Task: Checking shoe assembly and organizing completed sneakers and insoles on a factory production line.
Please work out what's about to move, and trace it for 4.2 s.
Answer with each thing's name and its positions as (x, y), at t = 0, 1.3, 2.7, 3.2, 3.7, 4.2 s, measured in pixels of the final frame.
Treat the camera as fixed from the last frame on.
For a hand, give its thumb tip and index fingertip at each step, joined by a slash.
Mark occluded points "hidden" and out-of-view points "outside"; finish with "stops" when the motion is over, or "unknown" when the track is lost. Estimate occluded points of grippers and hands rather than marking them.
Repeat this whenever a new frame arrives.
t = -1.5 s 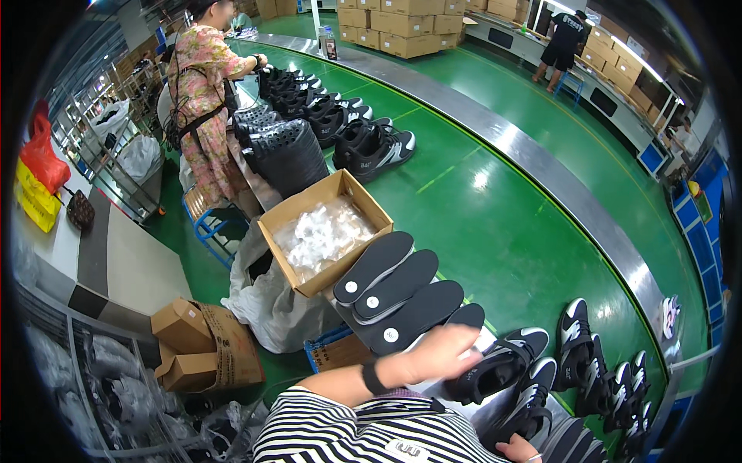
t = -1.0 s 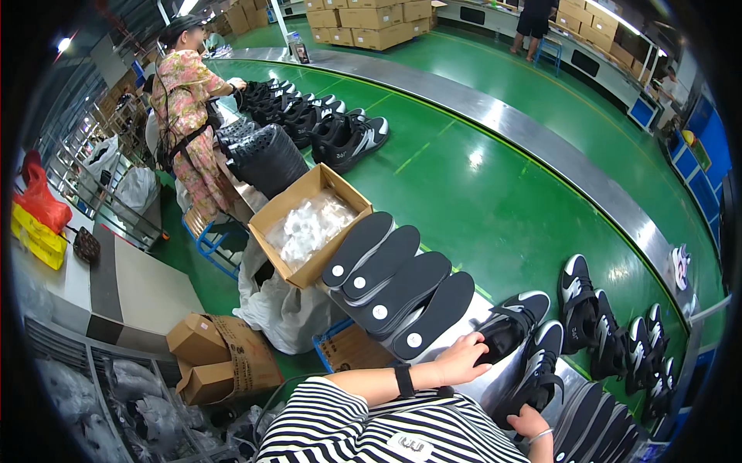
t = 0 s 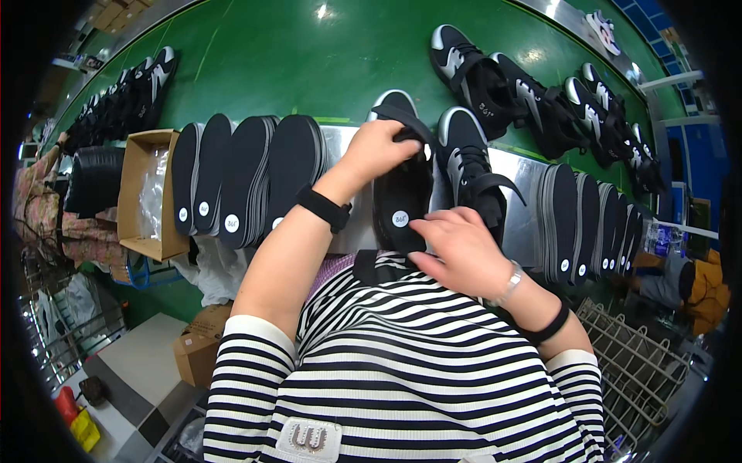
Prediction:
black and silver sneaker: (400, 171) (422, 182) (236, 60) stops
black and silver sneaker: (472, 174) (486, 192) (444, 121) (294, 47) stops
black and silver sneaker: (473, 81) (473, 81) (473, 81) (444, 82) (473, 102) (444, 161)
black and silver sneaker: (539, 106) (539, 106) (539, 106) (505, 82) (511, 83) (502, 164)
left hand: (411, 150)/(406, 142) (427, 142)/(423, 148) (393, 144)/(391, 110) (369, 76)/(351, 50) (459, 163)/(451, 143) (476, 189)/(436, 152)
right hand: (424, 254)/(423, 225) (494, 183)/(498, 193) (502, 171)/(507, 145) (492, 128)/(497, 115) (522, 134)/(527, 124) (487, 219)/(495, 203)

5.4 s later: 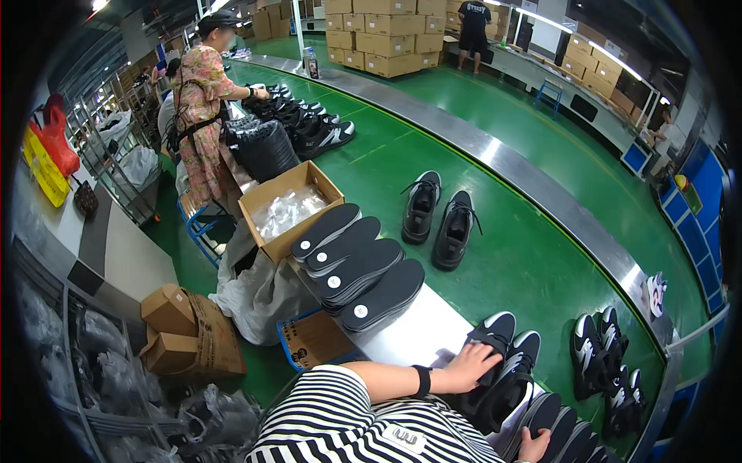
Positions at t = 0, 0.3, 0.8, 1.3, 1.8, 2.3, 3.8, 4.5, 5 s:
black and silver sneaker: (482, 359) (479, 360) (469, 363) (464, 358) (466, 356) (468, 358) (474, 356) (458, 334) (458, 334)
black insole with white sticker: (536, 426) (565, 409) (483, 385) (473, 385) (473, 389) hidden hidden hidden hidden
small clear plastic film: hidden hidden hidden hidden hidden hidden (474, 356) (501, 366) (304, 193)
left hand: (475, 383)/(493, 358) (491, 372)/(496, 365) (499, 352)/(491, 346) (497, 351)/(491, 346) (493, 350)/(486, 345) (495, 351)/(487, 347) (485, 343)/(480, 350) (505, 355)/(504, 340) (325, 197)/(327, 189)
right hand: (525, 427)/(541, 430) (557, 417)/(556, 420) (494, 408)/(501, 410) (474, 390)/(477, 390) (465, 416)/(486, 407) (461, 387)/(464, 387) (478, 360)/(470, 365) (506, 379)/(504, 380) (512, 397)/(510, 398)

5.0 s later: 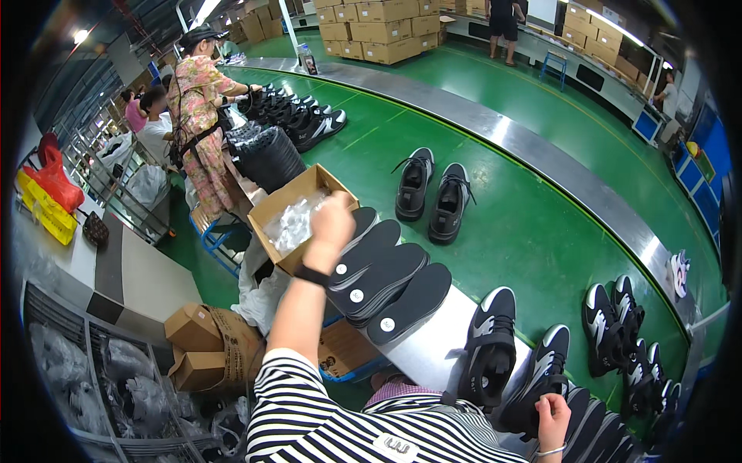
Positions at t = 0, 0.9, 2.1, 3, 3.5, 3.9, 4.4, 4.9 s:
black and silver sneaker: (490, 347) (506, 346) (485, 327) stops
black insole with white sticker: hidden (500, 362) (470, 343) stops
black insole with white sticker: hidden (580, 430) (550, 436) (532, 409) hidden hidden hidden hidden
left hand: (344, 206)/(346, 197) (495, 362)/(487, 323) (550, 386)/(557, 377) (550, 385)/(548, 378) (550, 385)/(547, 378) stops
right hand: (544, 399)/(542, 400) (571, 430)/(580, 428) (559, 458)/(558, 448) (522, 418)/(534, 407) (528, 420)/(535, 423) (522, 410)/(535, 396) (501, 417)/(515, 400) (505, 438)/(516, 422)

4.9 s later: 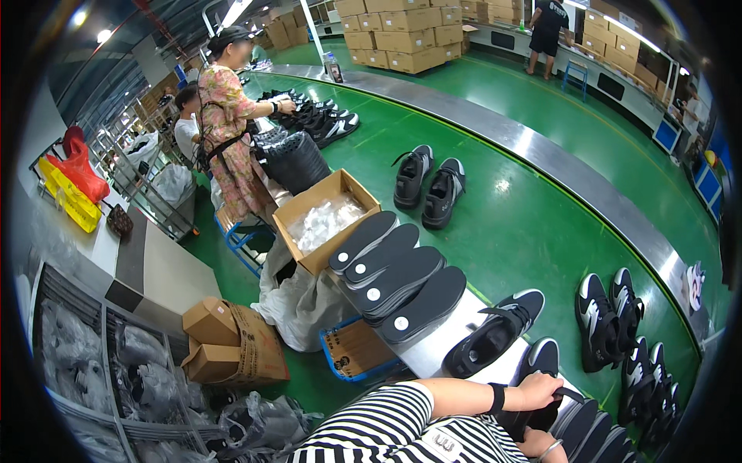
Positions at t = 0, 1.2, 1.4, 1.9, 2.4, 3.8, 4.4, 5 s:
black and silver sneaker: (495, 333) (495, 333) (495, 333) (495, 333) (495, 333) (488, 335) (482, 326) (481, 343)
black and silver sneaker: (531, 388) (529, 388) (531, 388) (533, 379) (533, 379) (525, 360) (515, 344) (520, 349)
small clear plastic film: hidden (533, 391) (533, 394) (548, 412) hidden (337, 227) stops
left hand: (555, 396)/(554, 390) (542, 381)/(542, 383) (540, 384)/(540, 386) (542, 410)/(551, 386) (348, 198)/(341, 189) (519, 337)/(513, 334) (496, 314)/(491, 322) (445, 299)/(449, 289)
right hand: (509, 445)/(522, 429) (520, 408)/(520, 404) (530, 399)/(525, 403) (535, 423)/(532, 424) (528, 428)/(543, 412) (491, 402)/(508, 390) (459, 373)/(470, 366) (485, 376)/(501, 388)

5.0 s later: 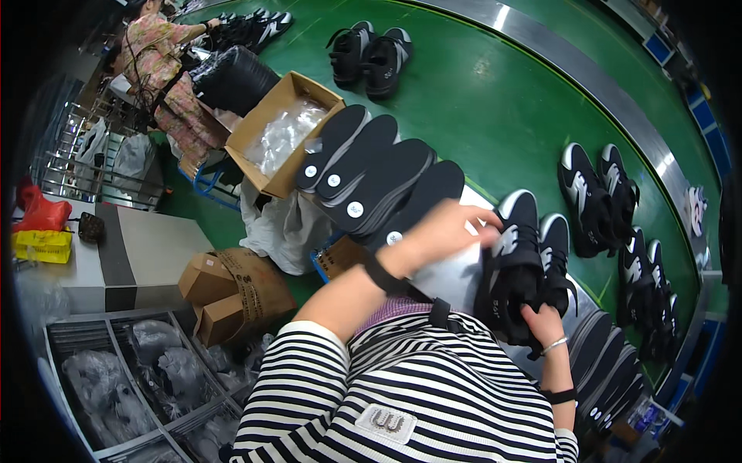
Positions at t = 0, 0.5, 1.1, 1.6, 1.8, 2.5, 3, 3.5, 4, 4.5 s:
black and silver sneaker: (386, 64) (386, 64) (386, 64) (384, 65) (379, 62) (367, 54) stops
black and silver sneaker: (514, 266) (515, 270) (519, 159) (463, 104) stops
black and silver sneaker: (554, 272) (561, 278) (572, 168) (504, 123) stops
black and silver sneaker: (583, 199) (583, 199) (583, 199) (583, 199) (583, 199) (583, 199) (583, 199) (583, 199) (554, 177) (555, 251)
black and silver sneaker: (618, 190) (618, 190) (618, 190) (618, 190) (618, 190) (618, 190) (618, 190) (583, 194) (578, 202) (579, 265)
small clear plastic film: (313, 146) (305, 141) (267, 113) hidden hidden hidden hidden hidden hidden hidden
left hand: (483, 227)/(484, 213) (312, 149)/(306, 143) (280, 127)/(269, 116) (356, 74)/(360, 65) (357, 87)/(363, 81) (436, 116)/(451, 109) (475, 186)/(480, 181) (515, 268)/(512, 259) (558, 201)/(542, 172) (553, 248)/(539, 248)
right hand: (521, 304)/(535, 313) (531, 317)/(545, 322) (549, 214)/(561, 227) (514, 253)/(527, 235) (487, 307)/(518, 285) (476, 301)/(505, 279) (584, 232)/(593, 222) (593, 227)/(591, 226) (572, 259)/(581, 230) (546, 314)/(550, 302)

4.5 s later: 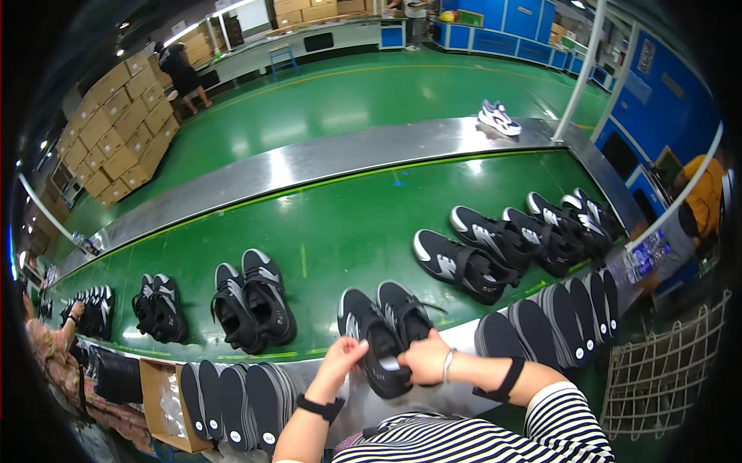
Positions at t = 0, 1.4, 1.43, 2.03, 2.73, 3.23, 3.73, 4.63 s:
black and silver sneaker: (373, 340) (377, 373) (378, 373) (367, 375) (367, 375) (375, 373) (377, 372) (341, 375)
black and silver sneaker: (408, 322) (426, 367) stops
black insole with white sticker: (501, 341) (488, 331) (475, 340) (396, 387) (401, 384) (404, 382) (408, 392) hidden
small clear plastic film: hidden hidden hidden hidden hidden hidden (392, 365) (374, 402)
left hand: (368, 342)/(362, 349) (378, 346)/(378, 339) (376, 346)/(376, 339) (371, 351)/(368, 347) (379, 352)/(376, 350) (380, 351)/(376, 349) (385, 357)/(386, 351) (369, 399)/(371, 395)
right hand: (413, 382)/(410, 370) (489, 366)/(501, 357) (481, 375)/(491, 366) (405, 412)/(411, 392) (407, 392)/(406, 386) (416, 407)/(423, 400) (389, 369)/(391, 371) (409, 402)/(408, 395)

